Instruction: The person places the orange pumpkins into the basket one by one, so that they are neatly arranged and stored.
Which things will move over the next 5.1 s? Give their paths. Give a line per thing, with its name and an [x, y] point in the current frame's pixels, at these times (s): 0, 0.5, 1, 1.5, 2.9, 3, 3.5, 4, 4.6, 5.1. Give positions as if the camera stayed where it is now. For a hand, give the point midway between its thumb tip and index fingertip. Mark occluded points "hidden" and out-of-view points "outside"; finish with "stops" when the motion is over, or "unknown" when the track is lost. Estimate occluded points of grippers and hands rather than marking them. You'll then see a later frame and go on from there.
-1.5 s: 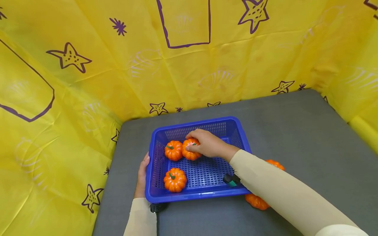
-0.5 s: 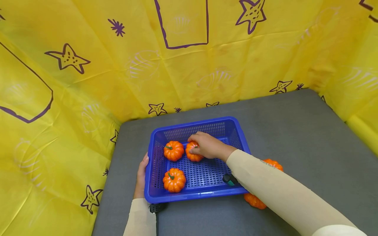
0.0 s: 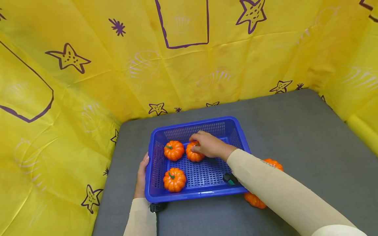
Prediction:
right hand: [188, 147] [190, 143] [190, 143] [190, 142] [196, 130] [198, 131] [210, 126] [221, 122] [237, 127] [248, 133]

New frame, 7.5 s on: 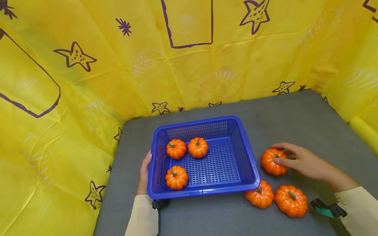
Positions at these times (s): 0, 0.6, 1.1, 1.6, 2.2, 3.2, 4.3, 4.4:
small orange pumpkin: [274, 162] [274, 151] [271, 148] [260, 148] [251, 149] [225, 162] [201, 173] [200, 174]
right hand: [273, 154] [275, 144] [271, 141] [261, 140] [250, 142] [221, 156] [195, 167] [193, 169]

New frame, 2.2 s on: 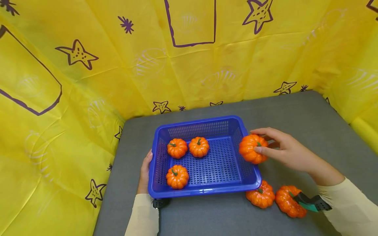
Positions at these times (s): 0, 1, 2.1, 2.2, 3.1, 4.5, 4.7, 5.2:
small orange pumpkin: [253, 149] [227, 162] [203, 173] stops
right hand: [252, 142] [222, 156] [196, 167] [194, 168] [196, 169] [196, 169] [195, 169] [196, 165]

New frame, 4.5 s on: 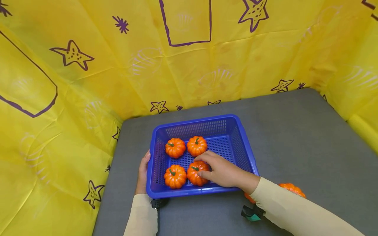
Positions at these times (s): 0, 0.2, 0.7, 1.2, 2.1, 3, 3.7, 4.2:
right hand: [194, 169] [193, 168] [194, 165] [205, 160] [229, 154] [258, 155] [273, 174] [278, 187]

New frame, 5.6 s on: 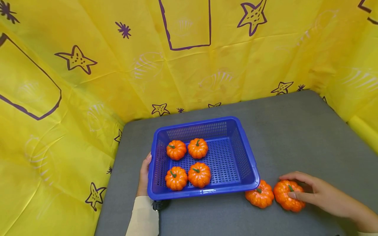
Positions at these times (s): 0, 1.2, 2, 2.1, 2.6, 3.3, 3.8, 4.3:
small orange pumpkin: [289, 195] [279, 164] [260, 151] [258, 151] [246, 147] [231, 143] [222, 141] [220, 139]
right hand: [285, 188] [279, 157] [261, 144] [258, 143] [244, 140] [226, 137] [217, 136] [215, 135]

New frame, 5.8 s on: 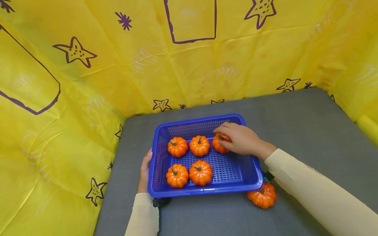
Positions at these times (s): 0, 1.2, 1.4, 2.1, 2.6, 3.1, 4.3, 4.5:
right hand: [215, 138] [236, 120] [242, 121] [256, 131] [259, 139] [261, 150] [255, 184] [254, 183]

